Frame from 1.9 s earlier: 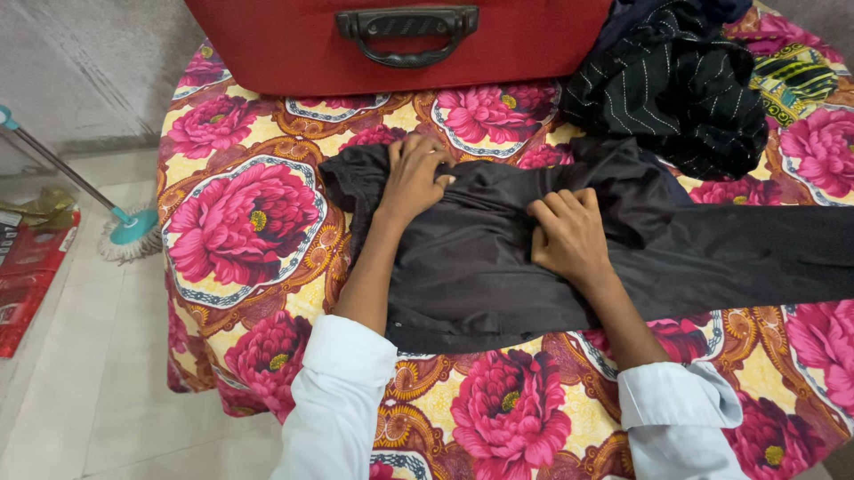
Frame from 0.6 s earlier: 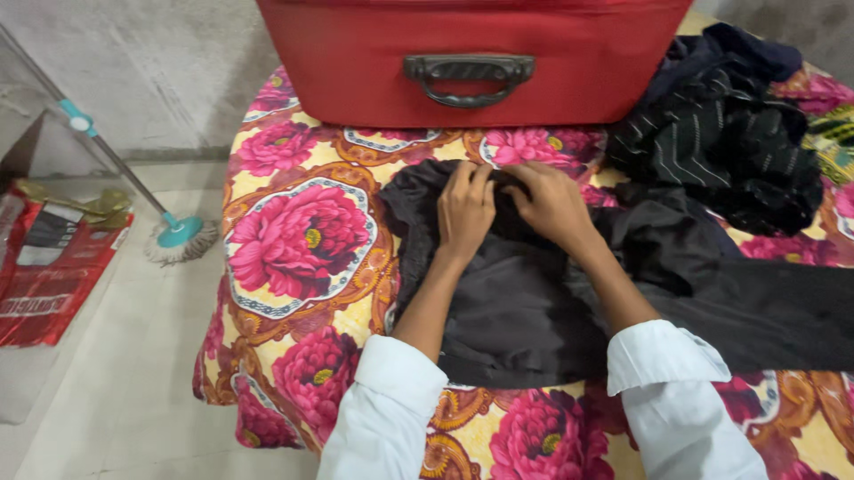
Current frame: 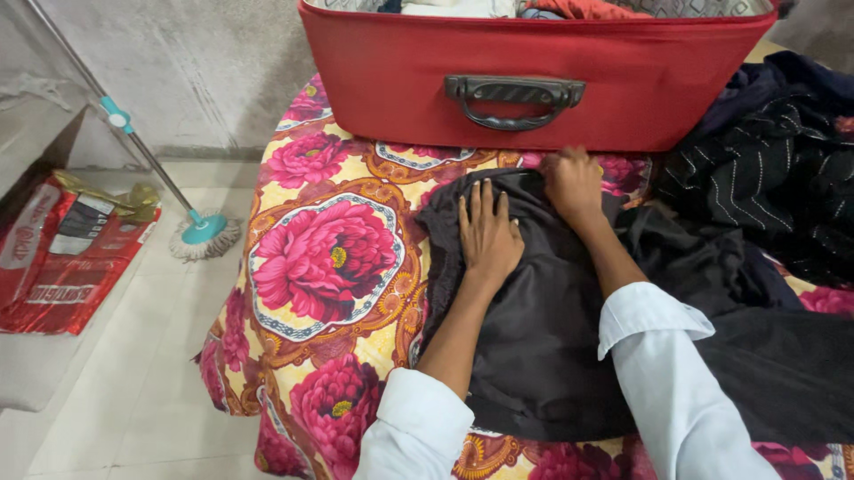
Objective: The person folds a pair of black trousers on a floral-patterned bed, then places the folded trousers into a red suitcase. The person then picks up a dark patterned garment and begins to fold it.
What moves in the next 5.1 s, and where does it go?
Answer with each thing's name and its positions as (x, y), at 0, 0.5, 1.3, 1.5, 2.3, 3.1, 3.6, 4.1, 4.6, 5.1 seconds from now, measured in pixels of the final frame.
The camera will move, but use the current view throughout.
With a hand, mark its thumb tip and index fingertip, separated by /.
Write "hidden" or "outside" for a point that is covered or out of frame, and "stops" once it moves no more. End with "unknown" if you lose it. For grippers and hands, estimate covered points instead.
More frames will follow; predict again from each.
black trousers: (580, 320) (614, 338) (634, 358) (633, 352) (638, 356) (636, 353) stops
left hand: (514, 223)/(501, 192) (526, 223)/(524, 196) (606, 288)/(633, 251) (604, 300)/(629, 266) (602, 301)/(609, 283) (622, 309)/(626, 268) (637, 298)/(639, 235) (608, 308)/(659, 265) (611, 293)/(615, 260) (610, 293)/(612, 263)
right hand: (547, 168)/(546, 165) (619, 251)/(625, 218) (644, 322)/(636, 306) (660, 310)/(650, 288) (682, 353)/(695, 281) (691, 304)/(698, 274) (670, 285)/(685, 299) (663, 307)/(687, 257) (702, 322)/(691, 288) (694, 283)/(744, 237)

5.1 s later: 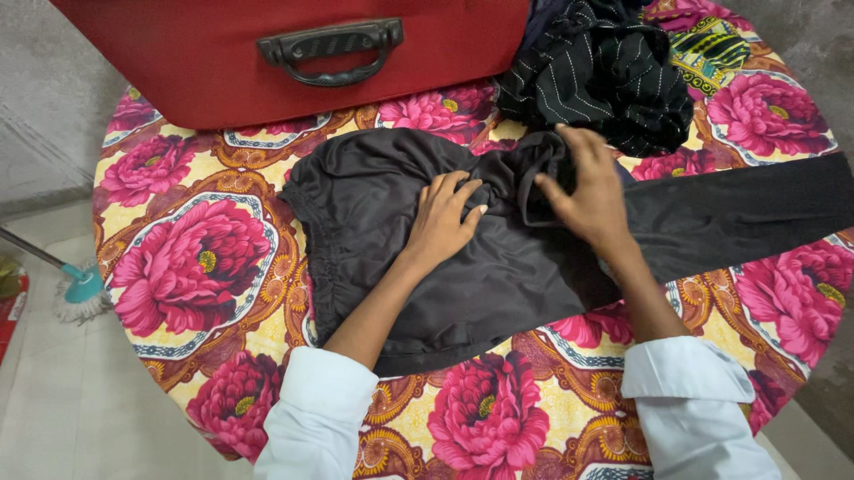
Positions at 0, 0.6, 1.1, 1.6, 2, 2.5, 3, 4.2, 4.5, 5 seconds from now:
left hand: (483, 211)/(478, 183) (481, 209)/(477, 183) (475, 202)/(475, 181) (480, 205)/(479, 166) (476, 207)/(477, 164) (457, 135)/(464, 119) (445, 104)/(446, 92) (475, 178)/(483, 150) (468, 182)/(478, 175) (437, 155)/(444, 147)
right hand: (541, 180)/(565, 126) (539, 226)/(520, 212) (507, 208)/(524, 194) (545, 127)/(547, 117) (539, 142)/(532, 134) (544, 131)/(554, 125) (545, 129)/(548, 113) (527, 170)/(517, 152) (541, 148)/(540, 140) (545, 149)/(545, 138)

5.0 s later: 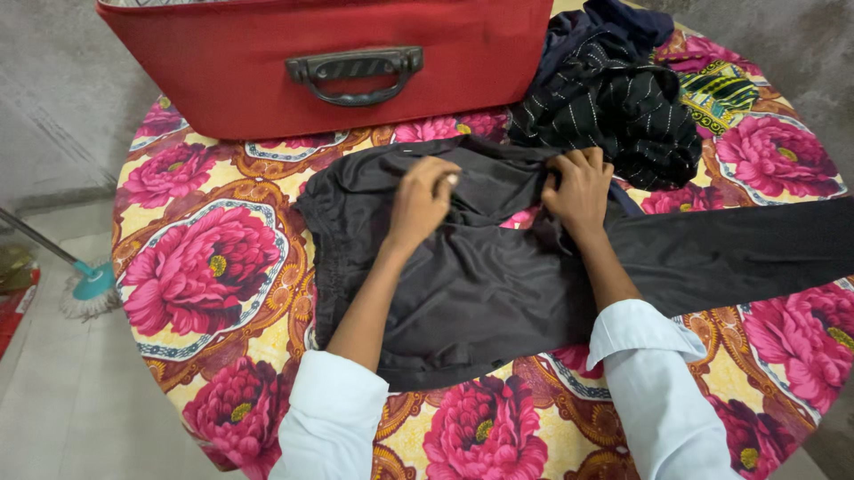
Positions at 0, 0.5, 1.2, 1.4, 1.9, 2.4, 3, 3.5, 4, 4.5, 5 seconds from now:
black trousers: (515, 267) (517, 269) (506, 268) (508, 268) (507, 273) (487, 266) (498, 265) (492, 268) (511, 271) (518, 274) (509, 280)
left hand: (446, 179)/(453, 171) (435, 193)/(425, 175) (434, 193)/(425, 177) (433, 192)/(424, 177) (421, 181)/(413, 162) (379, 167)/(360, 156) (367, 167)/(361, 164) (371, 171)/(366, 163) (411, 172)/(404, 172) (381, 217)/(383, 195) (388, 211)/(373, 190)
right hand: (551, 179)/(551, 169) (544, 179)/(548, 169) (568, 236)/(554, 221) (566, 213)/(553, 199) (438, 171)/(425, 157) (409, 156)/(405, 151) (422, 177)/(415, 159) (423, 175)/(424, 170) (455, 197)/(457, 192) (445, 215)/(445, 200) (439, 215)/(443, 198)

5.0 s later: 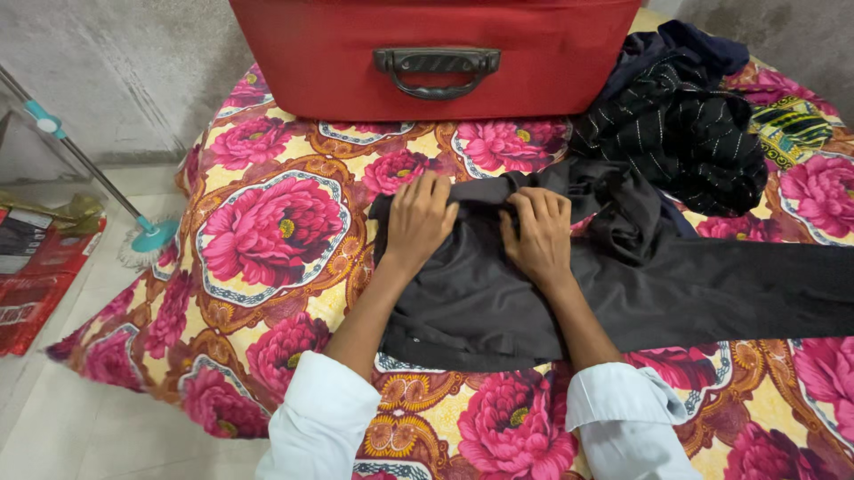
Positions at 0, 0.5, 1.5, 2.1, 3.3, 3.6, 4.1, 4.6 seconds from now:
black trousers: (567, 283) (568, 284) (571, 284) (576, 292) (596, 303) (591, 301) (592, 299) (592, 308)
left hand: (456, 204)/(446, 183) (431, 230)/(433, 196) (415, 311)/(427, 286) (412, 360)/(422, 325) (603, 267)/(636, 218) (574, 252)/(576, 234) (580, 215)/(582, 210) (599, 294)/(634, 253)
right hand: (504, 214)/(511, 198) (508, 211)/(507, 196) (544, 314)/(516, 284) (551, 355)/(532, 330) (626, 302)/(648, 272) (653, 316)/(679, 289) (668, 317)/(729, 261) (679, 315)/(713, 272)

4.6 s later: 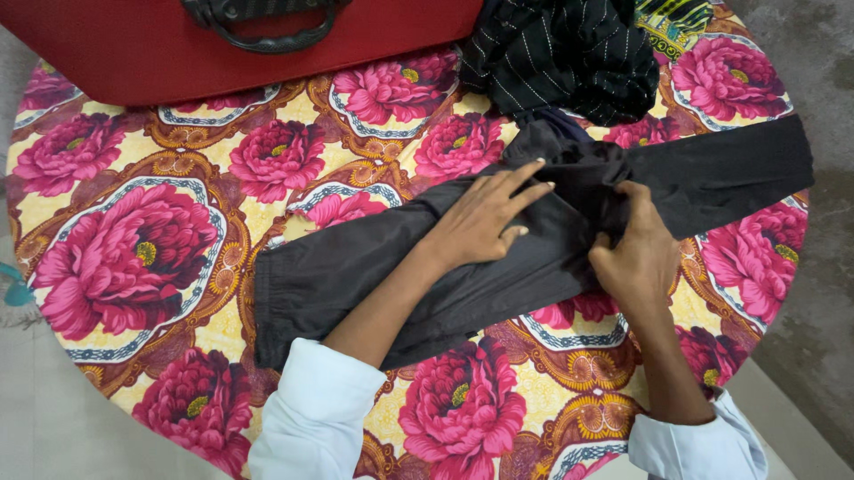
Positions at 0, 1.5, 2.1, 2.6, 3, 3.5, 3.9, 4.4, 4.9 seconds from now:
left hand: (518, 233)/(545, 183) (528, 238)/(549, 200) (557, 171)/(536, 145) (606, 169)/(621, 155) (618, 190)/(650, 132) (584, 154)/(586, 146) (577, 144)/(590, 133) (563, 156)/(573, 135) (568, 171)/(585, 165)
right hand: (598, 237)/(624, 185) (600, 189)/(618, 166) (597, 207)/(602, 180) (599, 213)/(650, 146) (703, 185)/(768, 162) (669, 193)/(723, 164) (624, 217)/(651, 180) (619, 238)/(648, 196) (633, 233)/(671, 215)

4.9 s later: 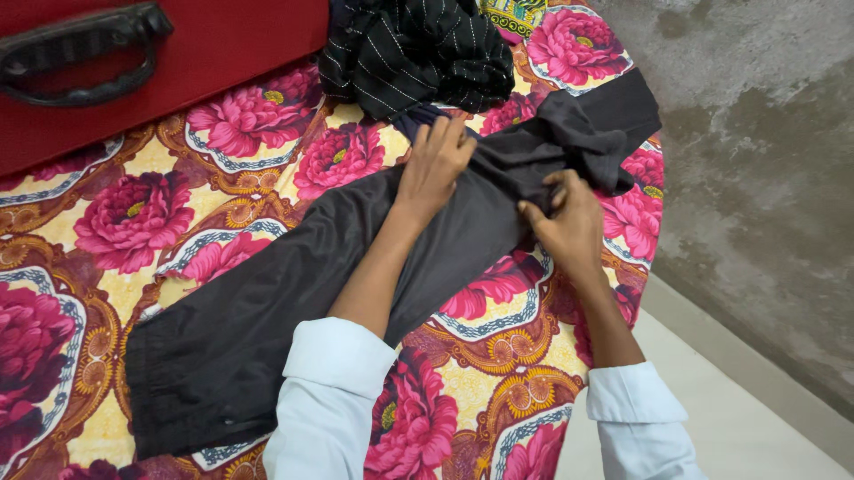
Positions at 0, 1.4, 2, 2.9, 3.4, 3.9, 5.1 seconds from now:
black trousers: (414, 253) (416, 249) (416, 253) (403, 254) (403, 254) (402, 253) (397, 246)
left hand: (450, 163)/(463, 154) (418, 160)/(417, 143) (440, 166)/(455, 151) (522, 141)/(512, 126) (513, 108)/(511, 102) (528, 142)/(538, 106) (539, 152)/(544, 128)
right hand: (523, 208)/(550, 184) (469, 289)/(464, 266) (513, 209)/(522, 209) (555, 181)/(566, 173) (564, 189)/(571, 172) (558, 185)/(590, 163) (594, 159)/(608, 115)

